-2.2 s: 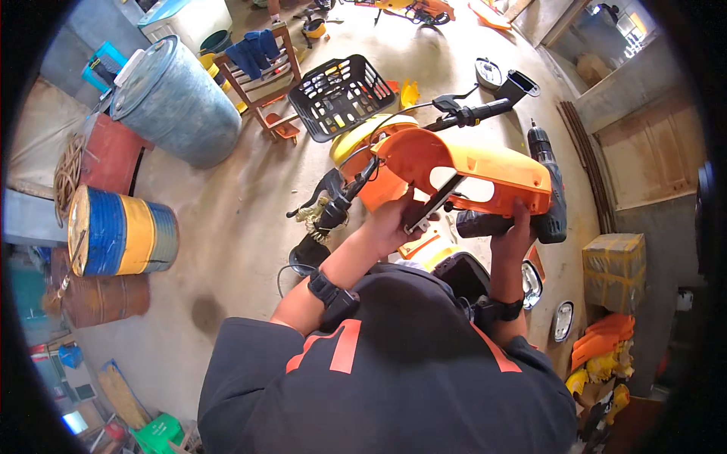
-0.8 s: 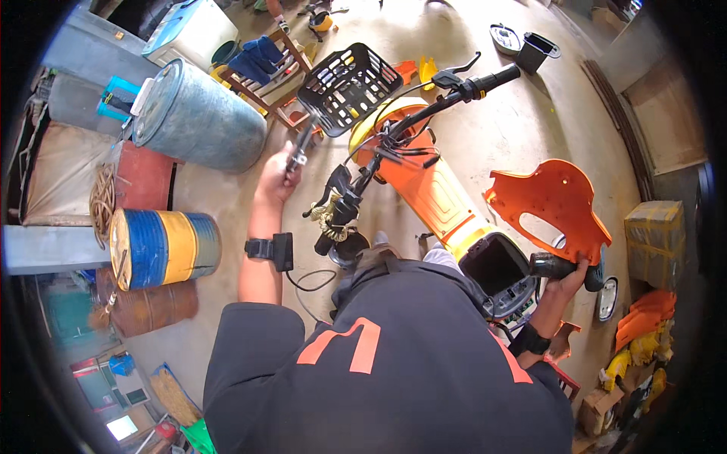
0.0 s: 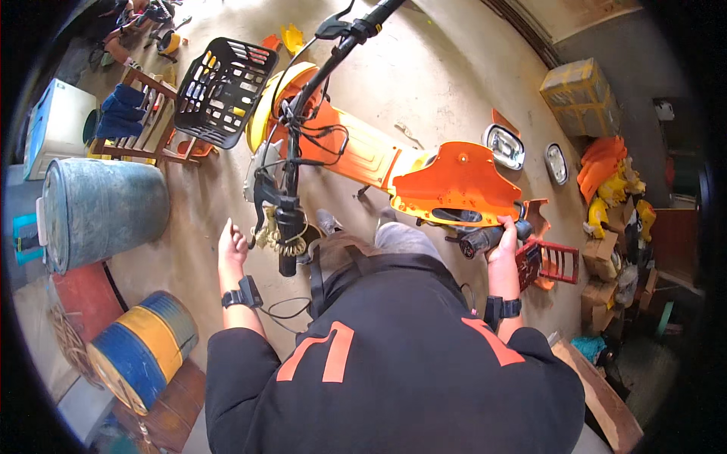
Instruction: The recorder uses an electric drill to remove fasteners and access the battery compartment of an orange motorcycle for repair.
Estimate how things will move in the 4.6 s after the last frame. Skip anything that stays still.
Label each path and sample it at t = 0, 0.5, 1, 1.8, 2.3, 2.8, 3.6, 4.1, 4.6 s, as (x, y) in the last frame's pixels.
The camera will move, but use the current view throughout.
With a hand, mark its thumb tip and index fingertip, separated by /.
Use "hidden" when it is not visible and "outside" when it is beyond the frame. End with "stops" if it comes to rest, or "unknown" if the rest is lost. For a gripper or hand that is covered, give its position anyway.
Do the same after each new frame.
blue cordless drill: (498, 236) (454, 236) (404, 313) (420, 306) (428, 303) (454, 258) (358, 249) (349, 161) (346, 134)
orange plastic handlebar cover: (457, 187) (402, 241) (382, 352) (473, 348) (465, 348) (465, 348) hidden hidden hidden
left hand: (233, 221)/(238, 231) (377, 284)/(367, 275) (402, 346)/(402, 346) (477, 336)/(481, 332) (485, 326)/(484, 323) (418, 389)/(421, 386) (269, 300)/(276, 303) (271, 260)/(276, 261) (296, 260)/(301, 262)
right hand: (500, 215)/(496, 207) (442, 229)/(437, 223) (397, 313)/(401, 312) (427, 305)/(420, 298) (432, 298)/(424, 293) (468, 260)/(470, 254) (368, 263)/(360, 231) (352, 176)/(353, 148) (348, 144)/(349, 121)

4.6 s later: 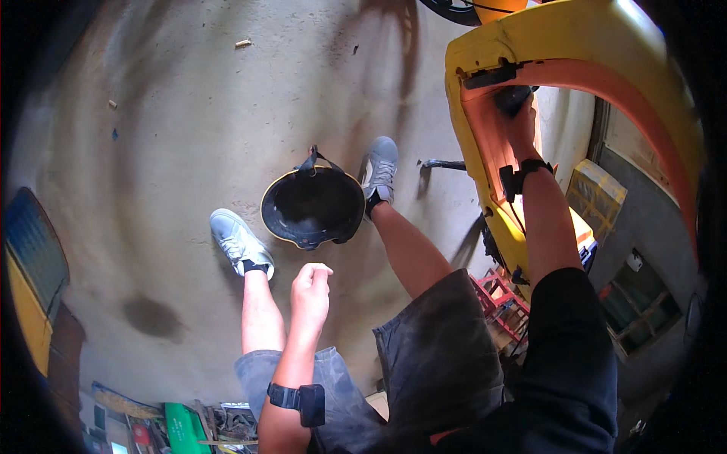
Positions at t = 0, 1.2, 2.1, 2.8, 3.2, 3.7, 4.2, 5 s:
small dark screw: (356, 49) (356, 49) (356, 49) (334, 135) hidden hidden hidden hidden
left hand: (323, 270)/(331, 276) (313, 275)/(321, 279) (311, 261)/(319, 265) (301, 253)/(304, 242) (300, 274)/(309, 265) (195, 382)/(183, 366) (141, 366)/(145, 359) unknown
right hand: (499, 109)/(532, 91) (423, 162)/(429, 158) (367, 56)/(374, 48) (342, 140)/(343, 136) (347, 202)/(350, 197) (416, 280)/(421, 262) (530, 332)/(524, 333) (503, 310)/(498, 305)

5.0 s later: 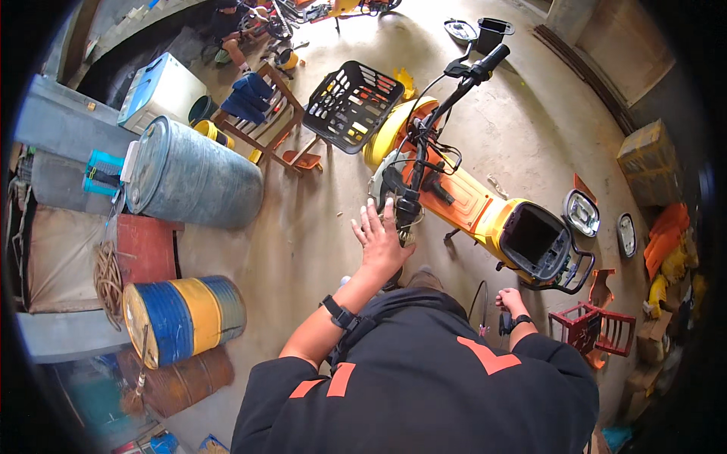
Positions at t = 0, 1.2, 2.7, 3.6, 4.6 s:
left hand: (412, 243)/(386, 202) (343, 184)/(362, 139) (348, 173)/(336, 149) (349, 172)/(338, 152) (317, 203)/(305, 167)
right hand: (500, 291)/(499, 291) (448, 347)/(449, 348) (447, 329)/(449, 327) (441, 341)/(444, 343) (442, 208)/(449, 200)

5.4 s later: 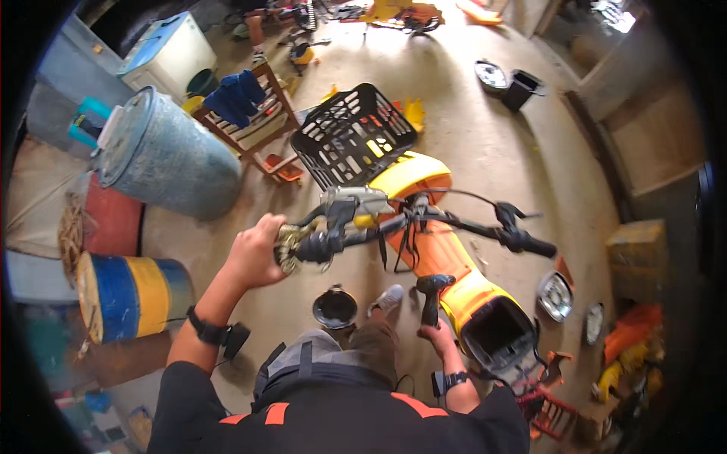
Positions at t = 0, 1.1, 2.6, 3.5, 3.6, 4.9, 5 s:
blue cordless drill: (433, 293) (562, 410) (522, 336) (502, 363) (501, 366) (224, 327) (226, 314)
left hand: (290, 260)/(285, 223) (293, 252)/(285, 207) (390, 330)/(347, 309) (410, 349)/(389, 317) (403, 349)/(387, 319) (173, 303)/(188, 290) (175, 291)/(191, 279)
right hand: (424, 328)/(426, 324) (514, 430)/(537, 399) (503, 368)/(503, 340) (484, 395)/(480, 365) (482, 398)/(478, 368) (240, 356)/(231, 316) (240, 343)/(231, 305)

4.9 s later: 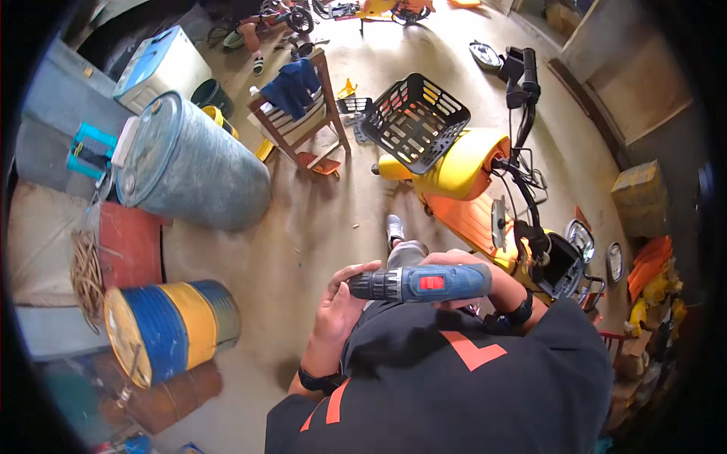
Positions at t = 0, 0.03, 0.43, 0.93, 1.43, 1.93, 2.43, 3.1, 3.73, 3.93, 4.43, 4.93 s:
blue cordless drill: (420, 283) (417, 271) (429, 169) (394, 142) (370, 163) (373, 197) (371, 286) (391, 312) (428, 337) (447, 336) (461, 340) (447, 304)
left hand: (339, 284)/(359, 262) (338, 270)/(359, 249) (378, 131)/(401, 133) (375, 95)/(370, 97) (390, 115)/(377, 112) (398, 145)/(385, 142) (399, 235)/(386, 233) (426, 264)/(421, 267) (441, 292)/(436, 291) (450, 288)/(447, 291) (449, 286)/(450, 292) (391, 243)/(394, 245)
right hand: (439, 307)/(418, 271) (436, 294)/(415, 260) (443, 180)/(435, 163) (399, 148)/(408, 130) (349, 164)/(375, 161) (345, 207)/(377, 199) (353, 313)/(385, 310) (370, 336)/(406, 313) (421, 344)/(429, 341) (440, 347)/(451, 337) (452, 367)/(464, 348) (438, 322)/(441, 307)

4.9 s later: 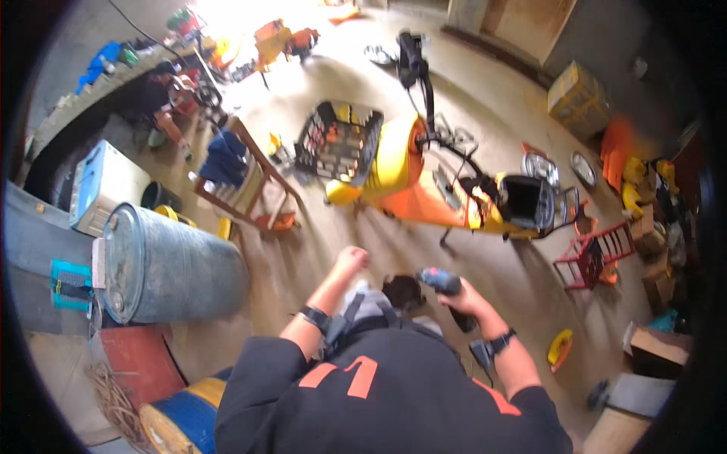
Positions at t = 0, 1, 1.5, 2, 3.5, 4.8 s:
blue cordless drill: (441, 281) (396, 302) (373, 273) (366, 249) stops
orange footboard panel: (441, 202) (441, 202) (441, 202) (441, 202) (436, 201) (491, 346)
left hand: (365, 255)/(369, 255) (296, 405)/(297, 407) (322, 417)/(324, 419) (353, 422)/(358, 424) unknown
right hand: (440, 300)/(436, 286) (401, 310)/(401, 297) (379, 286)/(377, 266) (373, 259)/(368, 243) (467, 201)/(468, 204) (504, 375)/(501, 375)

